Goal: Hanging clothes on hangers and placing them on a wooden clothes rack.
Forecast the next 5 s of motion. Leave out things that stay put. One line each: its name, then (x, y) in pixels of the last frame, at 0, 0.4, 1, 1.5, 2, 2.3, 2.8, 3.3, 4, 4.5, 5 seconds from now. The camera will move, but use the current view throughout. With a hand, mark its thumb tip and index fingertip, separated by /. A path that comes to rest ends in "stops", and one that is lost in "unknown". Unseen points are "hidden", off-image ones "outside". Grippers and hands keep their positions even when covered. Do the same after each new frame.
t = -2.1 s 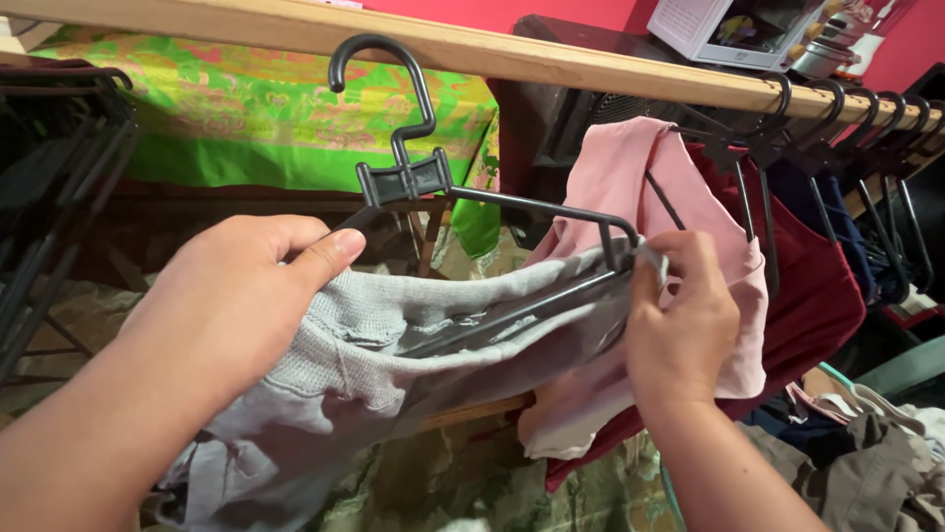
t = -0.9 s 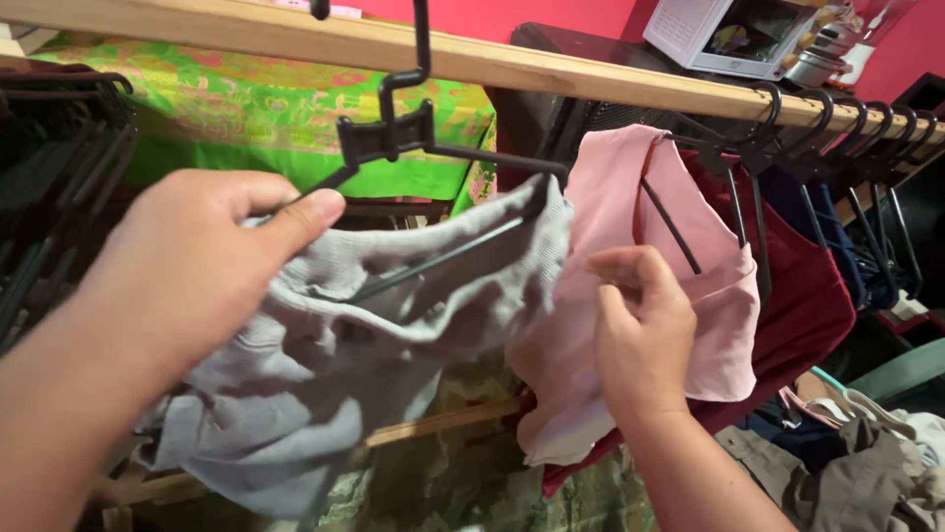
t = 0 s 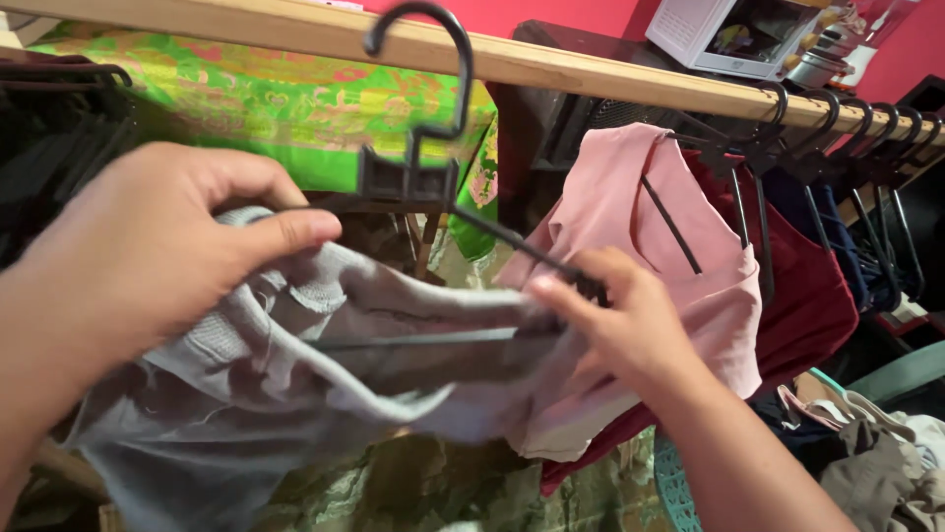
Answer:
black plastic hanger: (408, 180) (369, 187) (431, 223) (479, 175) (480, 179) (449, 175) (455, 195) (430, 146) (488, 191) (479, 188) (513, 151)
grey shorts: (325, 384) (345, 422) (354, 397) (352, 388) (364, 392) (379, 389) (399, 395) (354, 409) (421, 374) (424, 405) (433, 373)
left hand: (323, 232)/(298, 253) (253, 250)/(247, 209) (190, 276)/(190, 273) (168, 243)/(164, 233) (181, 249)/(154, 201) (239, 254)/(173, 173) (217, 187)/(209, 159) (292, 235)/(256, 260) (346, 295)/(331, 302) (369, 266)/(386, 308) (385, 233)/(371, 283)
right hand: (541, 282)/(545, 286) (495, 297)/(513, 308) (550, 309)/(588, 311) (578, 280)/(596, 312) (573, 280)/(599, 297) (549, 284)/(585, 305) (568, 297)/(624, 323) (589, 293)/(643, 258) (627, 288)/(629, 276) (641, 287)/(643, 283) (629, 259)/(635, 253)

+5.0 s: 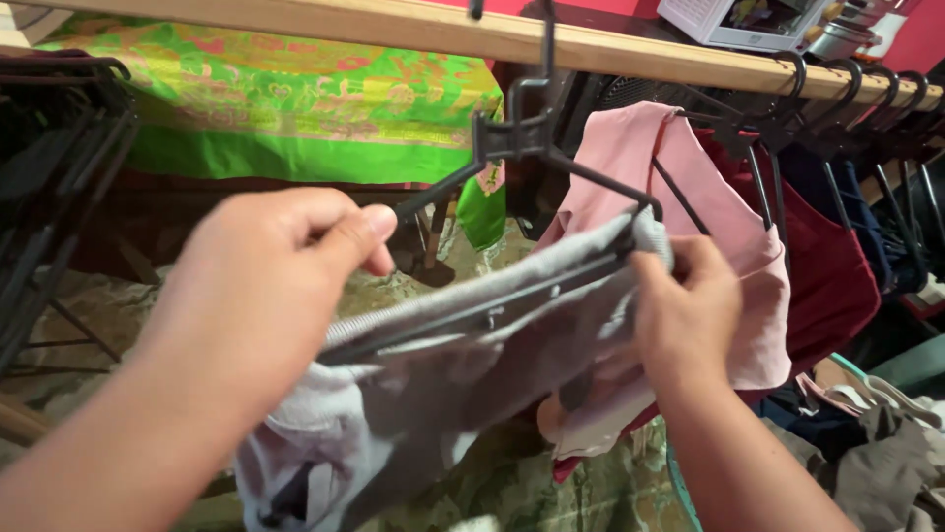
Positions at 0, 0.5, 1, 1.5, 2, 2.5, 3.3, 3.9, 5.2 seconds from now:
black plastic hanger: (515, 139) (510, 137) (518, 86) (528, 209) (504, 180) (448, 220) (450, 182) (363, 205) (276, 119)
grey shorts: (436, 369) (396, 344) (422, 322) (356, 383) (399, 394) (392, 362) (397, 384) (406, 408) (324, 395)
left hand: (383, 226)/(369, 278) (334, 204)/(315, 263) (356, 196)/(355, 268) (361, 204)/(316, 268) (187, 250)/(183, 246) (233, 242)/(213, 234) (330, 231)/(315, 221) (429, 272)/(419, 268) (287, 145)/(311, 151)
right hand: (639, 252)/(646, 245) (649, 266)/(639, 266) (571, 267)/(547, 264) (568, 237)/(565, 261) (556, 221)/(565, 269) (505, 257)/(526, 301) (495, 237)/(483, 298) (416, 305)/(391, 266) (376, 465)/(333, 374)

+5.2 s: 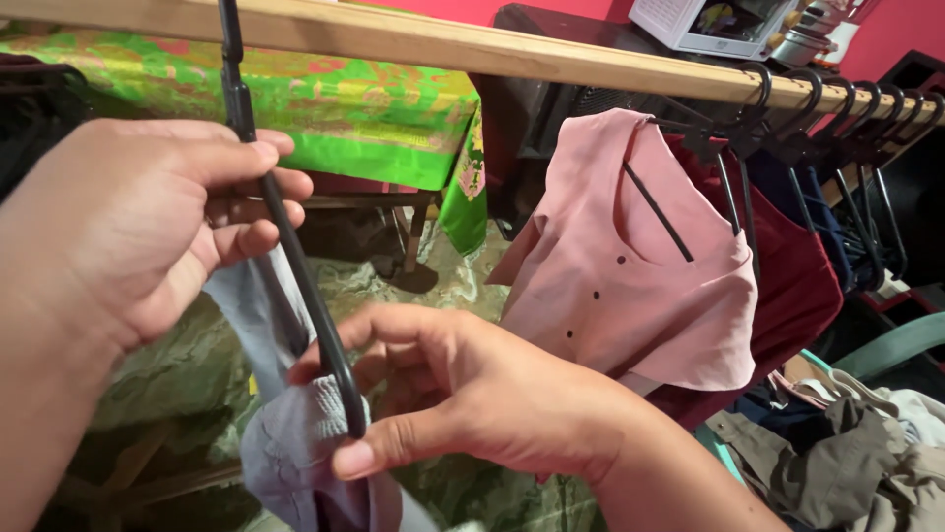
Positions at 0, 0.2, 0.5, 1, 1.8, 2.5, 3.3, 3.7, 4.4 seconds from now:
black plastic hanger: (241, 118) (259, 118) (295, 154) (297, 135) (446, 131) (549, 132) (590, 134) (582, 138) (637, 133)
grey shorts: (295, 399) (298, 415) (324, 396) (331, 314) (416, 306) (522, 274) (541, 236) (543, 266) (568, 318)
pink blouse on a hanger: (628, 273) (628, 273) (628, 273) (628, 273) (628, 273) (628, 273) (628, 273) (615, 252) (634, 227)
left hand: (256, 144)/(281, 150) (272, 155)/(294, 169) (299, 180)/(325, 186) (345, 314)/(333, 299) (428, 315)/(420, 279) (501, 295)/(504, 266) (558, 281)/(526, 248) (572, 263)/(531, 240) (660, 227)/(605, 185)
right hand: (346, 469)/(303, 378) (352, 472)/(320, 413) (350, 467)/(312, 412) (312, 459)/(315, 383) (411, 366)/(401, 358) (487, 334)/(490, 323) (514, 312)/(509, 304) (547, 283)/(558, 249) (608, 242)/(589, 240)

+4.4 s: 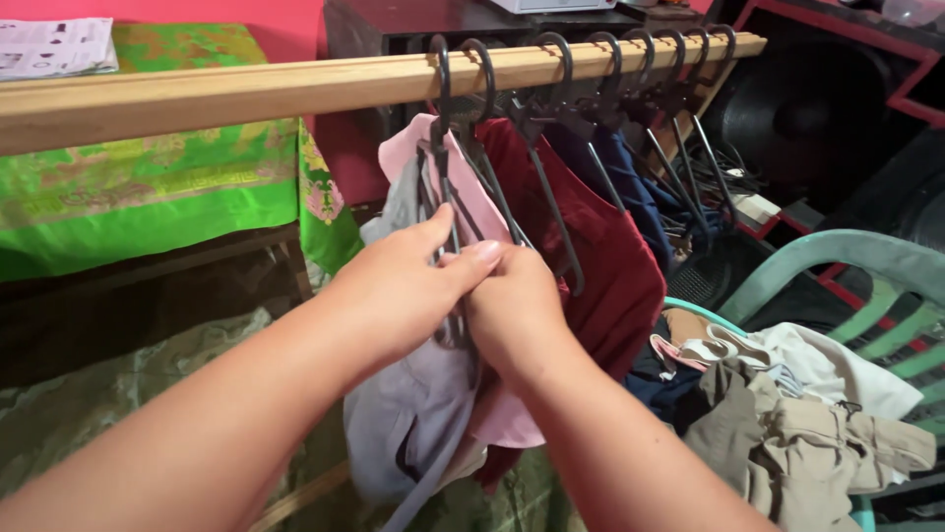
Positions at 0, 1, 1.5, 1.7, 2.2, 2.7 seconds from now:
black plastic hanger: (440, 151) (497, 130) (494, 120) (521, 131) stops
grey shorts: (413, 377) (463, 352) (421, 300) (474, 323) stops
pink blouse on a hanger: (480, 244) (527, 287) (511, 216) (559, 258) stops
left hand: (491, 250)/(440, 205) (538, 258)/(531, 231) (517, 296)/(516, 273) (487, 330)/(484, 309) (424, 433)/(427, 413) (482, 452)/(474, 424)
right hand: (457, 266)/(439, 268) (506, 232)/(498, 237) (504, 284)/(478, 237) (474, 309)/(444, 275) (411, 400)/(392, 378) (475, 409)/(444, 380)

